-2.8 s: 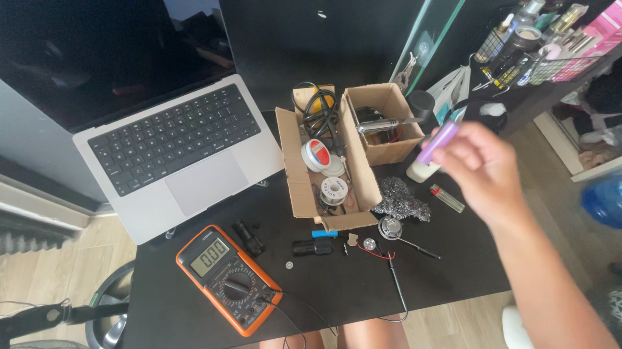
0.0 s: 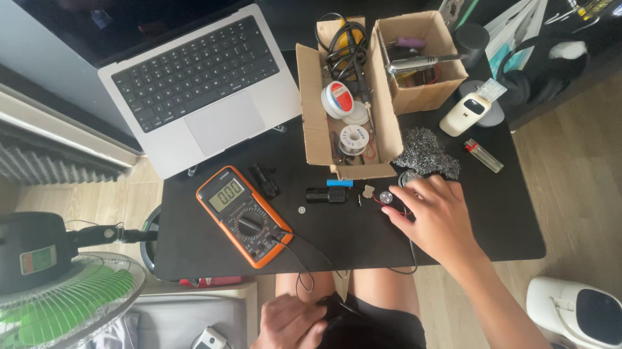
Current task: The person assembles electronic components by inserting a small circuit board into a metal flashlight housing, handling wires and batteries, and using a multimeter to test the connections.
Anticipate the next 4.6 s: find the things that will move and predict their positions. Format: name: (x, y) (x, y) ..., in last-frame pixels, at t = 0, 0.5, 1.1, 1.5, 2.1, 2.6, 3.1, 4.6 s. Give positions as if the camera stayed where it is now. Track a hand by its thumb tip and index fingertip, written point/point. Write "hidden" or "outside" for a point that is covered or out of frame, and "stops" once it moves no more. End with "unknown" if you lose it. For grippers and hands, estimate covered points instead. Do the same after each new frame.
black flashlight housing: (327, 195) (327, 195) (334, 187) (327, 201) (345, 208) (352, 216) (350, 221) (350, 229)
small circuit board assembly: (368, 191) (368, 191) (368, 191) (371, 188) (370, 198) (350, 206) (376, 207) (381, 198)
silver LED disc with red wire: (386, 197) (395, 193) (380, 203) (369, 207) stops
left hand: (326, 320)/(320, 304) (332, 230)/(326, 221) (331, 197)/(330, 174) (318, 195)/(329, 182) (336, 209)/(341, 181) (338, 210)/(348, 185) (334, 209)/(352, 193) (340, 217)/(348, 202)
right hand: (388, 210)/(396, 190) (395, 203)/(394, 187) (379, 212)/(380, 196) (370, 195)/(376, 183) (377, 202)/(374, 187) (356, 205)/(359, 193) (368, 208)/(368, 196) (380, 202)/(379, 201)

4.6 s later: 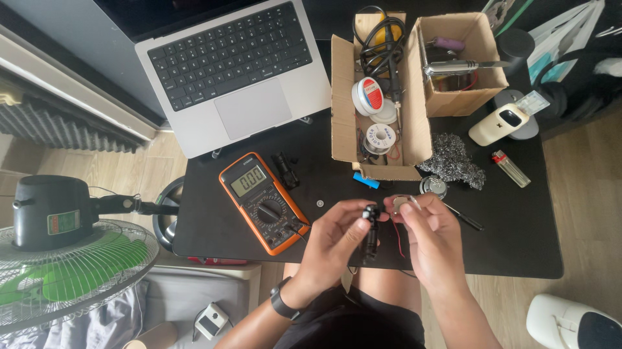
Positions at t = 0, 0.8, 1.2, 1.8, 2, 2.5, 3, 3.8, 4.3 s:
black flashlight housing: (370, 233) (366, 232) (365, 230) (351, 224) (349, 225) (354, 227) (360, 227) (362, 228) (355, 228)
small circuit board assembly: (402, 205) (370, 230) (367, 232) (380, 231) (371, 227) (380, 223) (362, 233) (376, 200) (385, 207)
left hand: (366, 221)/(374, 206) (357, 223)/(375, 206) (356, 221)/(371, 204) (341, 212)/(358, 202) (337, 208)/(358, 201) (343, 211)/(363, 203) (348, 211)/(369, 205) (353, 215)/(370, 203) (349, 214)/(370, 199)
right hand: (406, 210)/(405, 209) (381, 227)/(383, 218) (379, 229)/(379, 219) (385, 227)/(393, 223) (380, 236)/(388, 231) (387, 225)/(387, 212) (381, 244)/(378, 234) (384, 214)/(389, 205) (396, 216)/(390, 209)

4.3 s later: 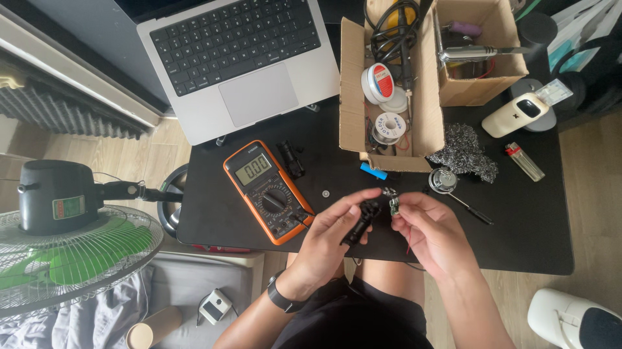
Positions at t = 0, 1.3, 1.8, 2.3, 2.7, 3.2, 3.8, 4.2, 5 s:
small circuit board assembly: (392, 201) (366, 207) (366, 204) (369, 209) (373, 216) (371, 218) (374, 216) (371, 218) (370, 230)
left hand: (356, 208)/(377, 193) (357, 210)/(381, 199) (367, 225)/(376, 194) (376, 224)/(377, 204) (374, 229)/(370, 201) (372, 228)/(374, 203) (375, 231)/(375, 203) (371, 232)/(373, 207) (372, 245)/(374, 218)
right hand: (403, 210)/(397, 202) (380, 225)/(378, 214) (376, 221)/(374, 209) (388, 219)/(380, 202) (383, 222)/(384, 216) (381, 223)/(383, 220) (382, 222)/(385, 222) (382, 231)/(385, 215) (378, 245)/(379, 236)

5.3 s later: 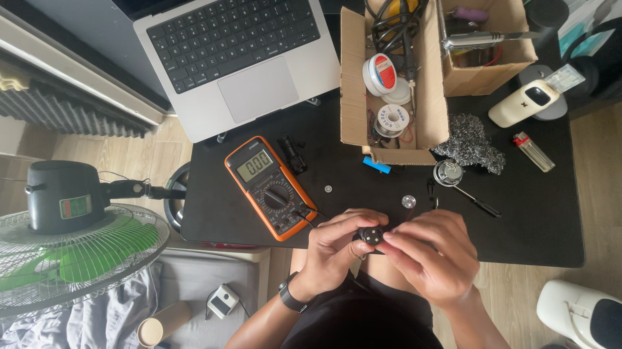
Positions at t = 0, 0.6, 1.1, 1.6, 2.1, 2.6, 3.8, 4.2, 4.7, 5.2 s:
black flashlight housing: (365, 235) (358, 233) (345, 253) (375, 223) stops
small circuit board assembly: (373, 235) (366, 232) (352, 251) (383, 221) (383, 222) hidden hidden hidden hidden hidden
silver LED disc with red wire: (408, 202) (408, 202) (407, 201) (407, 220) (392, 226) (390, 227) (393, 229) (395, 229) (394, 231) (391, 224)
left hand: (372, 247)/(377, 221) (369, 247)/(370, 217) (354, 258)/(352, 235) (379, 231)/(375, 207) (384, 233)/(382, 205) (381, 232)/(378, 204) (385, 233)/(378, 211) (383, 233)/(378, 211) (383, 235)/(376, 215) (385, 230)/(374, 211)
right hand: (377, 244)/(385, 234) (376, 245)/(376, 236) (407, 212)/(413, 191) (408, 230)/(409, 206) (397, 238)/(397, 215) (395, 240)/(394, 217) (401, 240)/(395, 219) (400, 239)/(392, 223) (401, 238)/(392, 223) (390, 238)/(391, 217)

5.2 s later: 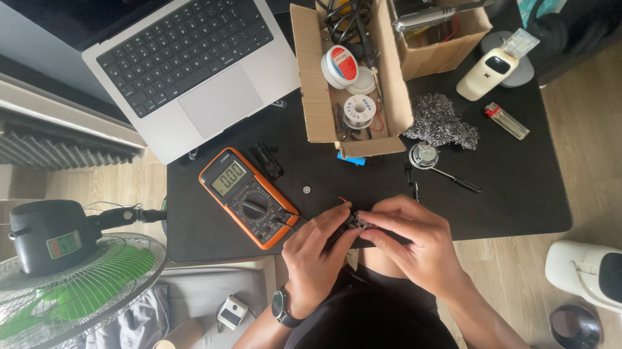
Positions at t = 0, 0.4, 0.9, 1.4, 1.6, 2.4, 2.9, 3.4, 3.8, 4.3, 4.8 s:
black flashlight housing: (345, 227) (351, 225) (349, 227) (349, 226) (350, 227) (358, 230) (340, 228) (344, 220) (348, 222) (336, 219) (339, 220)
small circuit board assembly: hidden hidden hidden hidden hidden (365, 221) hidden hidden hidden (367, 216) (362, 236)
silver LED disc with red wire: (361, 222) (368, 213) (367, 217) (364, 218) (365, 217) (368, 211) (361, 213) (362, 214) (368, 210) (374, 205) (363, 224)
left hand: (358, 228)/(344, 211) (359, 232)/(351, 209) (361, 233)/(354, 209) (359, 230)/(352, 209) (360, 232)/(352, 208) (356, 231)/(355, 206) (359, 230)/(353, 203) (355, 227)/(350, 198) (342, 218)/(346, 201) (358, 226)/(346, 198) (331, 214)/(353, 195)
right hand: (365, 235)/(362, 214) (372, 216)/(372, 204) (373, 231)/(368, 212) (374, 223)/(364, 208) (375, 223)/(366, 207) (376, 218)/(373, 204) (371, 220)/(367, 208) (374, 218)/(368, 209) (379, 212)/(374, 204) (380, 208)/(379, 196) (373, 222)/(369, 210)

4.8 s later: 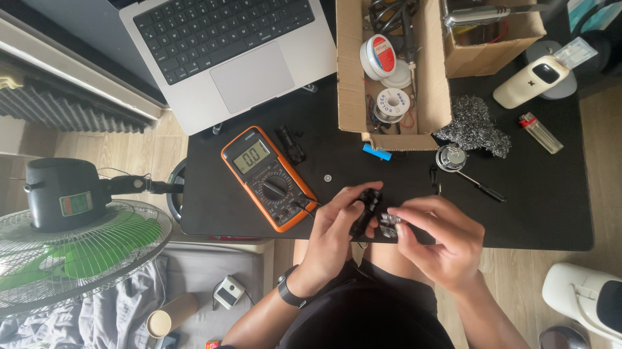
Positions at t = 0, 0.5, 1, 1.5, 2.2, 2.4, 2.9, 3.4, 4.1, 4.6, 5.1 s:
black flashlight housing: (364, 211) (376, 211) (373, 213) (377, 222) (380, 219) (380, 217) (378, 217) (375, 222) (376, 224) (375, 227) (376, 230)
small circuit board assembly: (388, 230) (383, 215) hidden hidden hidden (383, 209) (387, 202) (380, 205) hidden hidden hidden
silver LED disc with red wire: (390, 218) (386, 206) (379, 208) (385, 221) (378, 200) (376, 197) (374, 195) (377, 198) (380, 199) (379, 201) hidden
left hand: (357, 204)/(381, 188) (371, 214)/(388, 190) (376, 216)/(387, 197) (380, 228)/(390, 205) (371, 208)/(379, 194) (371, 204)/(377, 189) (369, 198)/(374, 186) (370, 199)/(376, 188) (370, 198)/(378, 190) (369, 199)/(376, 193) (368, 198)/(376, 196)
right hand: (400, 217)/(399, 205) (396, 209)/(396, 198) (389, 217)/(387, 203) (393, 231)/(392, 226) (389, 220)/(395, 205) (390, 217)/(395, 207) (386, 216)/(397, 199) (387, 221)/(388, 209) (388, 222)/(386, 208) (396, 229)/(384, 210) (389, 227)/(384, 214)

